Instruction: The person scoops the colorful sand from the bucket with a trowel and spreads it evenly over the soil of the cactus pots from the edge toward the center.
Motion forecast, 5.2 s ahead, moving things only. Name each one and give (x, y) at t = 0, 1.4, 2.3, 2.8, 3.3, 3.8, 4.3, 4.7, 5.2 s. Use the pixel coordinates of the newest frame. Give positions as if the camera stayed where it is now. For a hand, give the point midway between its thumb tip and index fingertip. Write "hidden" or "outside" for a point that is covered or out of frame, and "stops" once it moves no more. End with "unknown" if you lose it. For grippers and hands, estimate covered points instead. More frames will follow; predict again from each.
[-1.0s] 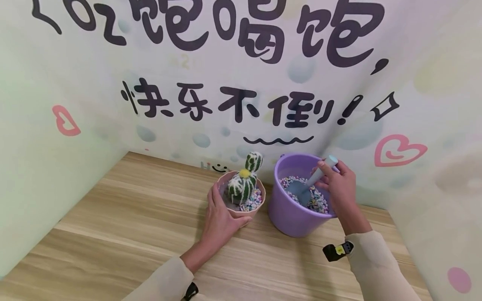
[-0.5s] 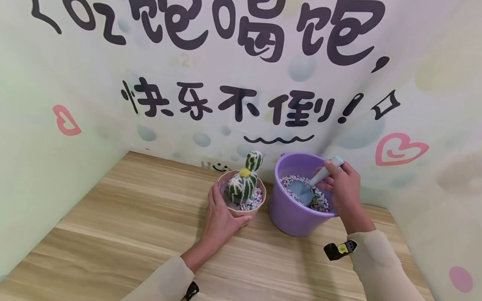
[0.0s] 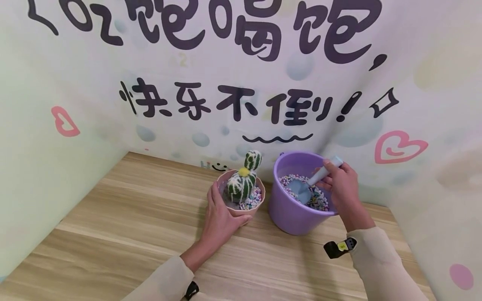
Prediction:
light blue trowel: (313, 181) (314, 176) (326, 170) (330, 170) (325, 175) (318, 180) (312, 183) (308, 187) (304, 194)
right hand: (325, 160) (335, 159) (356, 157) (360, 158) (357, 164) (350, 167) (346, 172) (343, 175) (340, 186)

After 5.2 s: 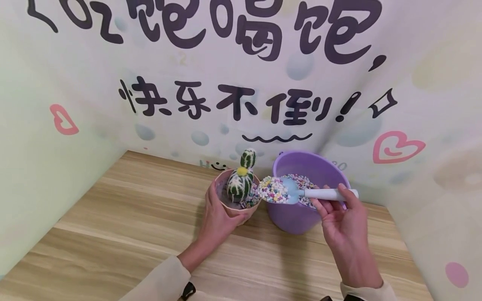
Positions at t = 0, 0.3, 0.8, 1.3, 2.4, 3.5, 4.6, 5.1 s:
light blue trowel: (304, 193) (297, 198) (292, 201) (289, 201) (288, 199) (286, 197) stops
right hand: (339, 185) (333, 191) (328, 194) (323, 195) (320, 189) (315, 187) (313, 184) (312, 183)

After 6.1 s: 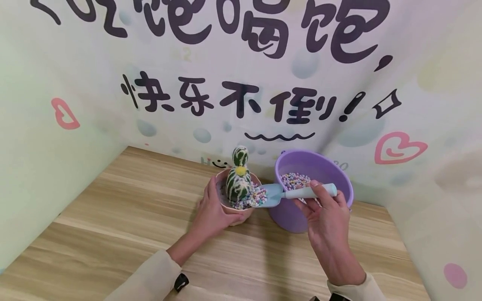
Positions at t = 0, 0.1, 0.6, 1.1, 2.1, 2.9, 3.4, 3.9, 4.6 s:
light blue trowel: (288, 194) (288, 195) (287, 194) (285, 194) (284, 191) (287, 188) (307, 174) (327, 167) (342, 170)
right hand: (316, 182) (317, 184) (316, 182) (313, 182) (309, 175) (309, 174) (334, 158) (355, 150) (370, 153)

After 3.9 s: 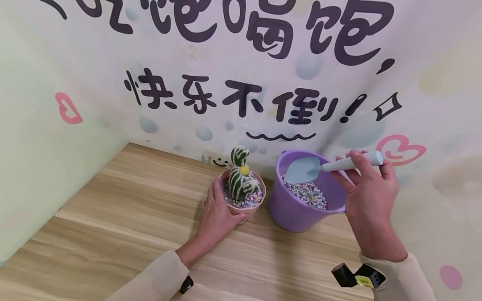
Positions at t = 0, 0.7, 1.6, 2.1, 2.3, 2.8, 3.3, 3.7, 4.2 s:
light blue trowel: (328, 167) (342, 171) (338, 173) (334, 167) (332, 167) (330, 168) (329, 169) (324, 169) (316, 172)
right hand: (356, 151) (370, 154) (357, 153) (342, 146) (338, 147) (334, 150) (336, 152) (332, 154) (324, 156)

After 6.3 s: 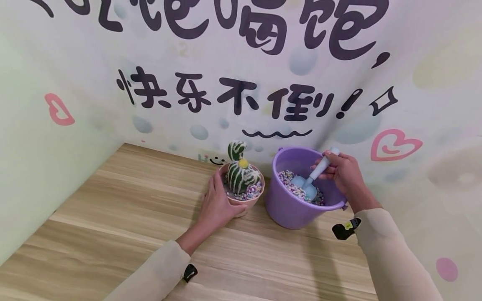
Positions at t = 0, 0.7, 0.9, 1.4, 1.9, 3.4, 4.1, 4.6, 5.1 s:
light blue trowel: (312, 177) (312, 171) (312, 171) (316, 167) (318, 165) (313, 170) (309, 175) stops
right hand: (322, 153) (328, 150) (330, 149) (336, 146) (341, 146) (340, 153) (337, 158) stops

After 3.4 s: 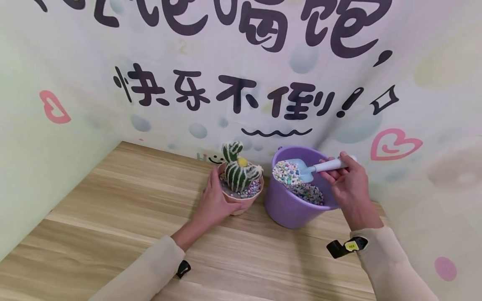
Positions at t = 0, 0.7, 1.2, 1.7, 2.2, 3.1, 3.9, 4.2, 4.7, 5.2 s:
light blue trowel: (313, 169) (309, 175) (308, 175) (306, 176) (303, 176) (300, 176) stops
right hand: (340, 152) (337, 158) (335, 158) (334, 158) (332, 159) (327, 159) (325, 158) stops

